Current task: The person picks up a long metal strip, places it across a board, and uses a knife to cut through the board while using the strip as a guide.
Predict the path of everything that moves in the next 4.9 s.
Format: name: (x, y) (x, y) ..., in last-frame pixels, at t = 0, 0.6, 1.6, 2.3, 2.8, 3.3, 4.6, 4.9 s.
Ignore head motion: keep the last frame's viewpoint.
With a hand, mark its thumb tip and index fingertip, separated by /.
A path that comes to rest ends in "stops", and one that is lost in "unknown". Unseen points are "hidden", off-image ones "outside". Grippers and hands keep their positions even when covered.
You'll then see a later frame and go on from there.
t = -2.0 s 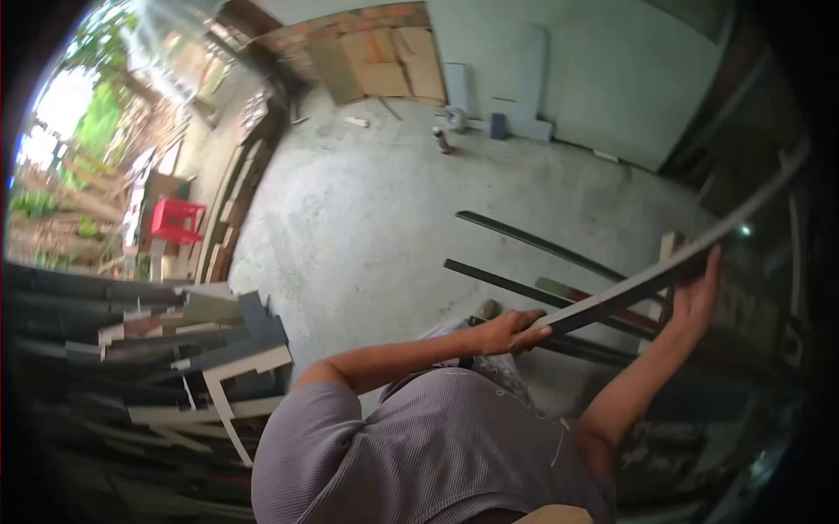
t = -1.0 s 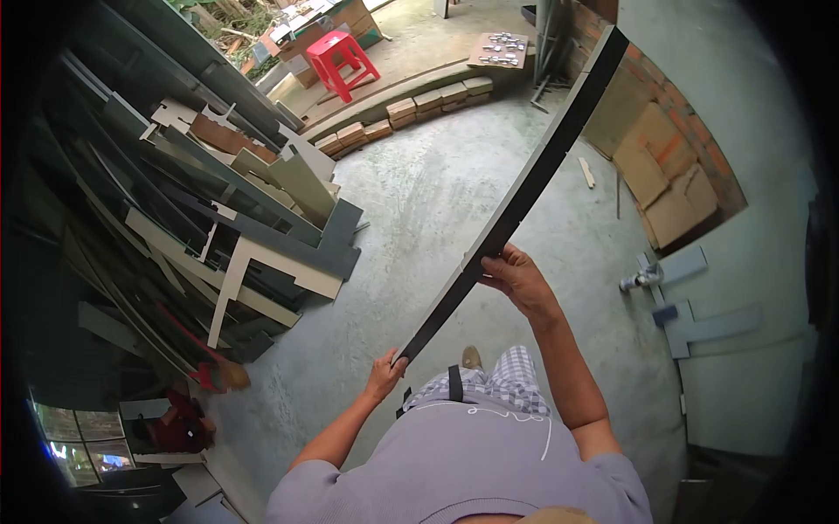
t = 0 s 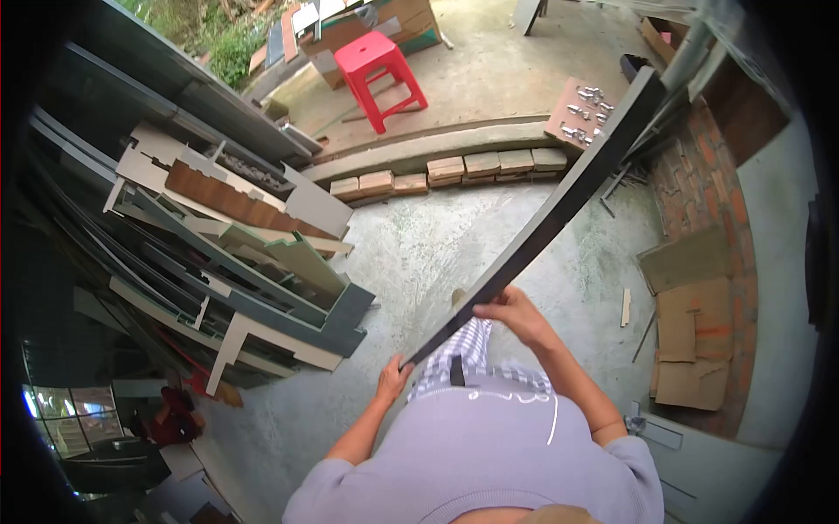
long gray strip: (531, 246) (485, 94) outside outside stops
saw-blade knife with wrapped handle: (447, 41) (447, 41) (447, 41) (447, 41) (447, 41) (447, 41) (472, 1) outside
left hand: (412, 364)/(402, 356) (393, 176)/(385, 181) (386, 16)/(381, 23) (344, 4)/(336, 10) outside (444, 24)/(442, 27) outside/(457, 2) outside
right hand: (476, 309)/(471, 294) (433, 75)/(432, 75) outside outside (459, 9)/(462, 13) (457, 7)/(455, 11) outside/(460, 6) outside

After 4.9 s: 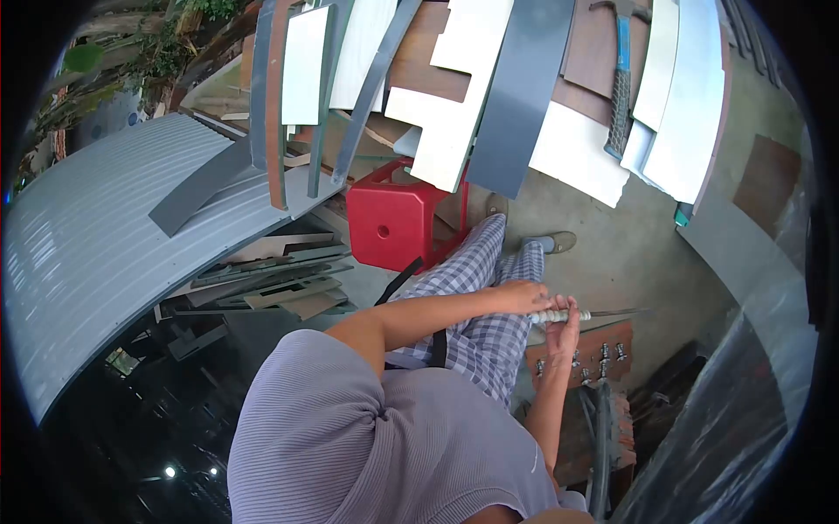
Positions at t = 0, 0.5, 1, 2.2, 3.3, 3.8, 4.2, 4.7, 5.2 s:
long gray strip: (376, 72) (393, 36) (385, 44) (418, 33) (423, 51) (426, 52) stops
saw-blade knife with wrapped handle: (590, 314) (653, 262) (681, 231) (547, 295) (521, 253) (534, 208) (526, 179) (527, 178) (552, 108)
left hand: (545, 303)/(540, 294) (353, 140)/(352, 153) (402, 55)/(382, 37) (403, 49)/(387, 38) (364, 73)/(376, 57) (517, 111)/(521, 78) (519, 107)/(523, 90) stops
right hand: (575, 304)/(567, 296) (620, 249)/(620, 235) (651, 202)/(656, 188) (506, 294)/(519, 286) (474, 269)/(494, 256) (469, 238)/(507, 233) (477, 226)/(493, 209) (480, 223)/(497, 203) (506, 158)/(522, 133)

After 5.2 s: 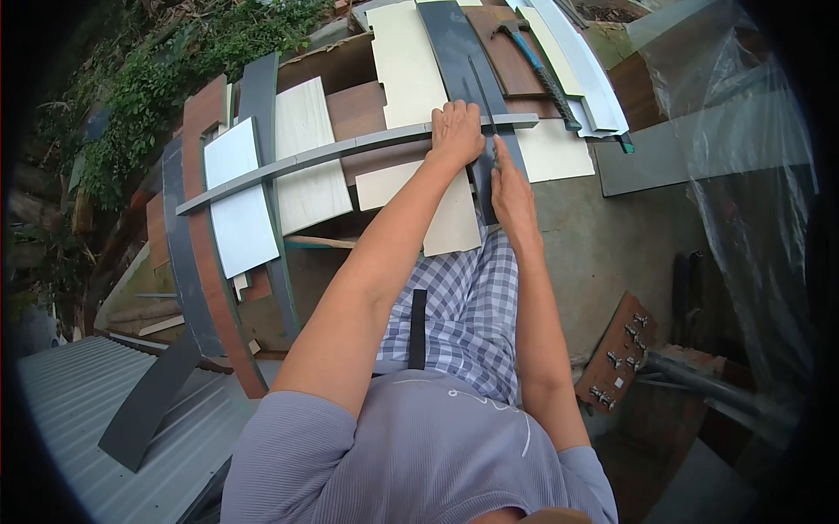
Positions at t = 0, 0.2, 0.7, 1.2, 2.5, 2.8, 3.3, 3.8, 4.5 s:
saw-blade knife with wrapped handle: (493, 128) (492, 126) (506, 175) (498, 147) (497, 141) (498, 147) (494, 131) (510, 204) (508, 192)
right hand: (497, 172)/(501, 139) (497, 174)/(500, 141) (508, 223)/(514, 189) (504, 196)/(506, 162) (503, 187)/(504, 155) (504, 193)/(506, 161) (503, 175)/(502, 141) (511, 252)/(518, 218) (511, 244)/(516, 211)

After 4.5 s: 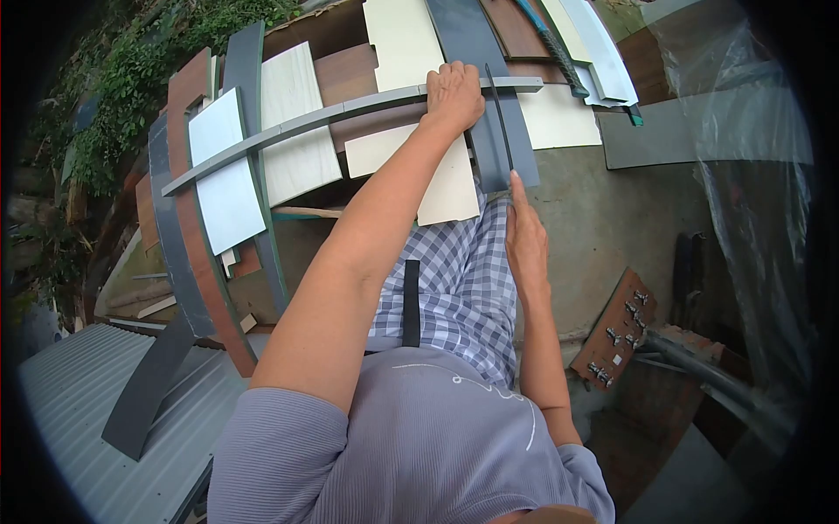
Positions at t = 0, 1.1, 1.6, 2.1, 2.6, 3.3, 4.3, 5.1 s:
saw-blade knife with wrapped handle: (509, 157) (508, 128) (512, 157) (492, 76) (510, 134) (514, 149) (493, 77) (520, 138)
left hand: (473, 93)/(468, 80) (471, 93)/(468, 80) (470, 92)/(468, 80) (471, 91)/(468, 78) (472, 93)/(470, 80) (473, 93)/(472, 81) (475, 91)/(472, 81) (467, 76)/(464, 65)
right hand: (512, 213)/(518, 178) (513, 178)/(517, 143) (515, 211)/(521, 177) (498, 119)/(501, 86) (514, 187)/(520, 149) (517, 203)/(525, 166) (500, 116)/(503, 83) (525, 191)/(532, 155)

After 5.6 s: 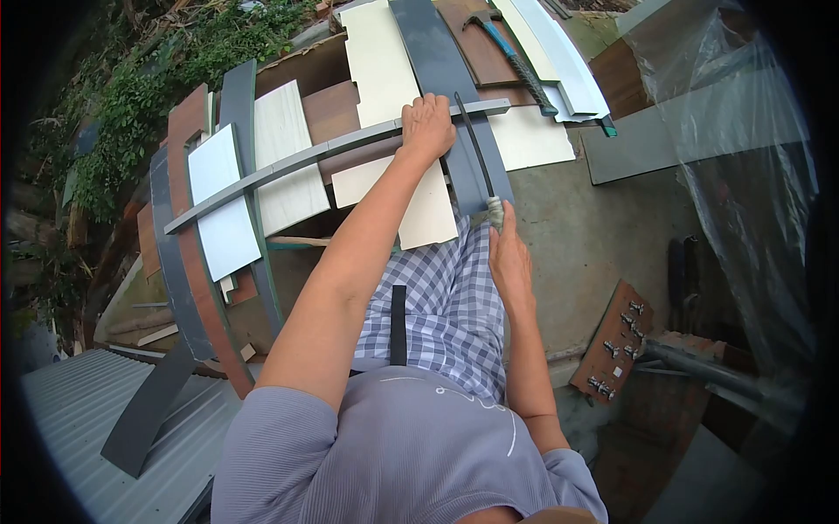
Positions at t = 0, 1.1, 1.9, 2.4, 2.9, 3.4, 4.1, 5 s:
saw-blade knife with wrapped handle: (488, 181) (461, 109) (480, 155) (477, 155) (473, 139) (480, 168) (475, 168) (482, 171)
left hand: (443, 122)/(440, 110) (445, 122)/(441, 109) (440, 116)/(433, 103) (398, 106)/(381, 128) (393, 106)/(382, 132) (391, 108)/(382, 131) (389, 112)/(380, 133) (390, 118)/(381, 142)
right hand: (495, 232)/(510, 204) (469, 145)/(478, 135) (487, 198)/(496, 186) (483, 202)/(494, 189) (481, 184)/(491, 170) (487, 215)/(495, 198) (480, 220)/(490, 209) (492, 219)/(499, 206)

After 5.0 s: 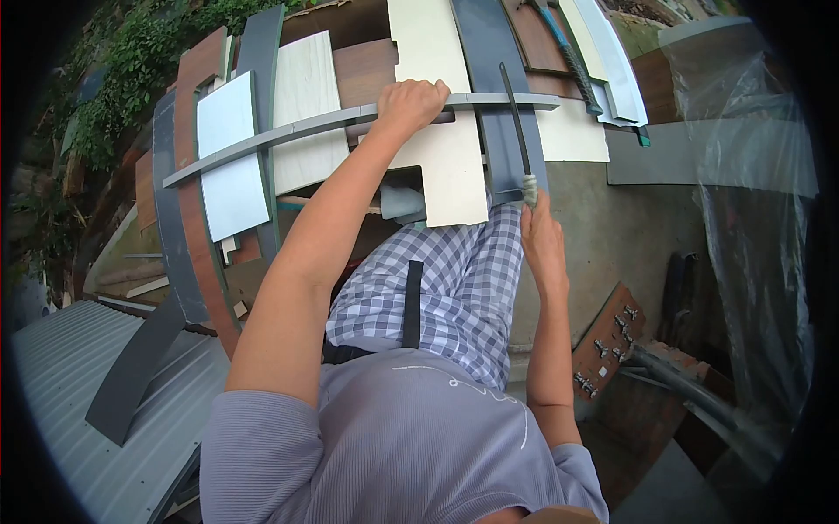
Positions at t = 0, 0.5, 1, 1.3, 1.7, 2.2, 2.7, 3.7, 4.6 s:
long gray strip: (357, 114) (353, 115) (357, 112) (359, 112) (357, 112) (353, 113) (344, 120) (391, 104) (368, 110)
saw-blade knife with wrapped handle: (524, 157) (522, 165) (516, 126) (523, 163) (512, 111) (511, 112) (519, 156) (524, 137) (517, 117)
left hand: (435, 85)/(420, 108) (436, 85)/(421, 108) (439, 95)/(429, 96) (435, 91)/(426, 97) (431, 89)/(424, 96) (436, 101)/(432, 97) (432, 100)/(432, 99) (439, 81)/(423, 107) (437, 82)/(418, 100)
right hand: (528, 209)/(536, 196) (520, 214)/(530, 199) (518, 174)/(528, 166) (521, 205)/(529, 194) (513, 153)/(521, 151) (513, 155)/(521, 150) (521, 200)/(530, 193) (529, 166)/(533, 160) (516, 138)/(524, 128)

